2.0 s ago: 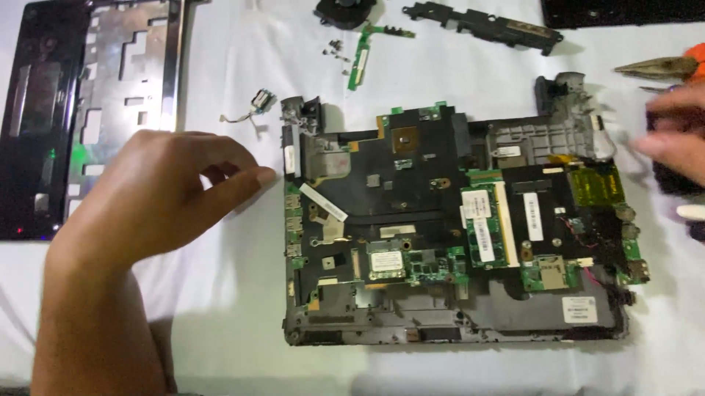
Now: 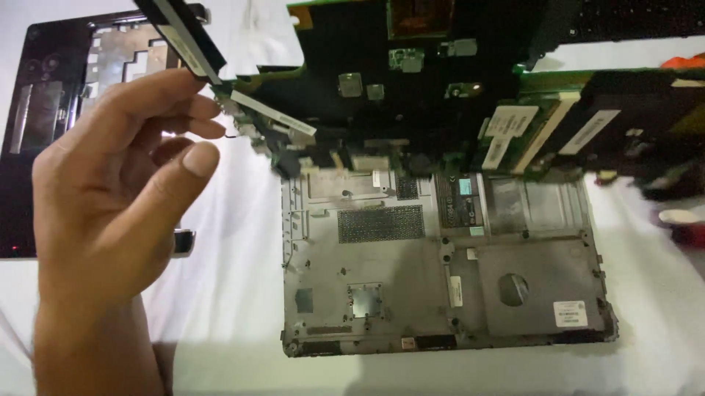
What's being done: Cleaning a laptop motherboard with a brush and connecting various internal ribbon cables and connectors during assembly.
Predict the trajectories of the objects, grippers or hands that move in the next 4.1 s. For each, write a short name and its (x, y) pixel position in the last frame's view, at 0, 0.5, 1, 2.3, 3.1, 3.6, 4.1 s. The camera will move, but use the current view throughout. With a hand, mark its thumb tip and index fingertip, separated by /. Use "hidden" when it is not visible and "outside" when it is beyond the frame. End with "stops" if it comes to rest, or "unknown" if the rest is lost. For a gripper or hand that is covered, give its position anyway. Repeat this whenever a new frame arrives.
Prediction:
black and green laptop motherboard: (452, 116) (433, 121) (429, 188) (431, 216) (435, 211) (438, 216) (435, 219)
power jack with red and black wires: hidden (647, 61) (585, 80) (576, 117) (580, 107) (569, 111) (573, 112)
left hand: (203, 146)/(195, 84) (102, 88)/(188, 121) (225, 236)/(215, 184) (273, 251)/(277, 222) (288, 245)/(281, 225) (287, 248)/(275, 239) (274, 248)/(271, 243)

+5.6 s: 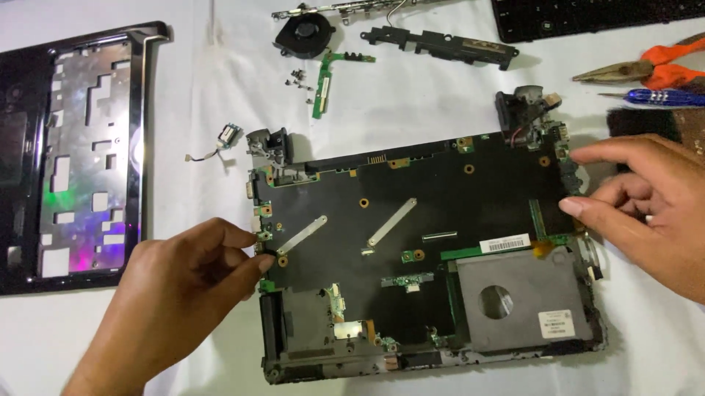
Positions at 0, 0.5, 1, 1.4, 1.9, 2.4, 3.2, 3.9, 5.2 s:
power jack with red and black wires: (550, 101) (531, 110) (541, 109) (547, 108) (547, 108) (552, 110) stops
left hand: (262, 268)/(251, 264) (260, 255)/(259, 266) (261, 253)/(243, 221) (325, 254)/(312, 163) (361, 289)/(370, 190) (361, 291)/(370, 194) (360, 293)/(369, 195) (364, 289)/(369, 194) (359, 255)/(370, 193)

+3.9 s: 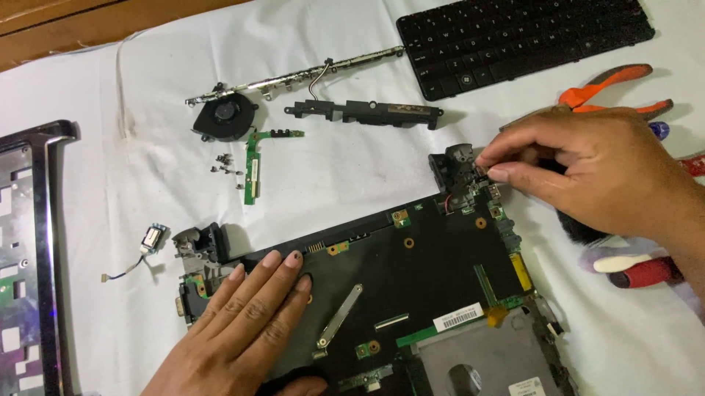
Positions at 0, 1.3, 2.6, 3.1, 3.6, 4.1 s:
left hand: (324, 381)/(310, 281) (310, 351)/(313, 279) (303, 336)/(314, 280) (309, 341)/(315, 280) (311, 339)/(316, 278) (322, 376)/(311, 279)
right hand: (495, 171)/(485, 158) (495, 175)/(489, 156) (499, 176)/(503, 168) (498, 172)/(489, 160) stops

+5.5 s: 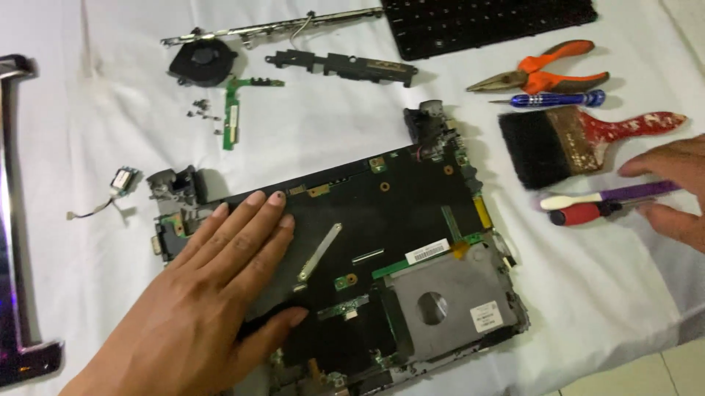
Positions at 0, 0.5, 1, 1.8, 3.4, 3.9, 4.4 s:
red-handled paintbrush: (584, 139) (583, 132) (581, 121) (503, 52) hidden (598, 255) hidden

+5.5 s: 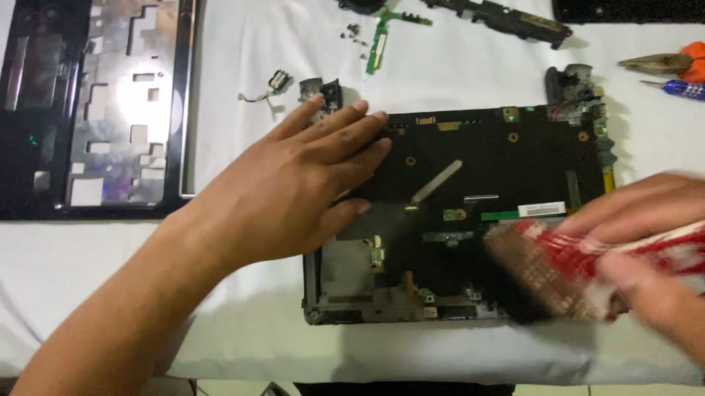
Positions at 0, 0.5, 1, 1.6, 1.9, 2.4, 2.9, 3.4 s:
red-handled paintbrush: (573, 264) (478, 292) (542, 244) (464, 145) (410, 25) (322, 30) (307, 177) (204, 304)
left hand: (366, 206)/(388, 147) (351, 209)/(356, 202) (352, 269)/(345, 217) (370, 324)/(357, 286) (369, 329)/(352, 290) (361, 339)/(347, 285) (309, 99)/(311, 87) (326, 133)/(316, 80)
right hand: (616, 250)/(598, 238) (501, 273)/(480, 254) (593, 241)/(573, 221) (500, 95)/(480, 80) outside outside (334, 183)/(311, 174) (180, 313)/(206, 290)

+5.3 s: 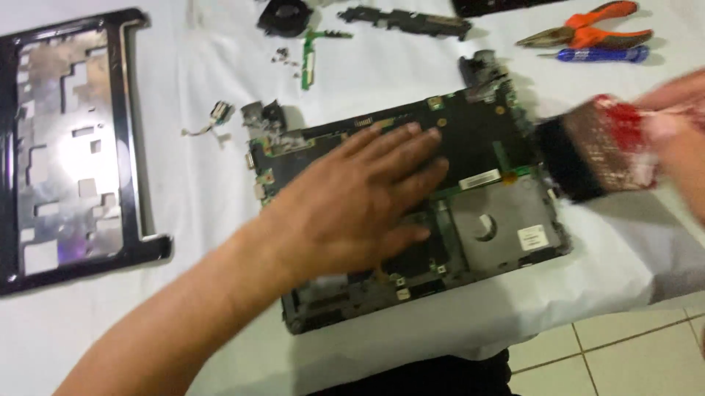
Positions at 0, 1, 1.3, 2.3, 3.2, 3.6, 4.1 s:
red-handled paintbrush: (617, 143) (582, 36) (649, 148) (669, 63) (625, 108) stops
purple and white toothbrush: hidden (694, 136) (694, 136) (694, 136) (653, 151) (669, 200) (641, 225)
left hand: (430, 236)/(448, 162) (451, 137)/(482, 107) (452, 137)/(480, 106) (548, 184)/(537, 191) (540, 184)/(535, 200) (534, 191)/(531, 209) (528, 178)/(517, 202)
right hand: (654, 123)/(640, 108) outside (637, 127)/(616, 124) outside (658, 158)/(645, 142) (686, 215)/(674, 195) (674, 244)/(639, 228)

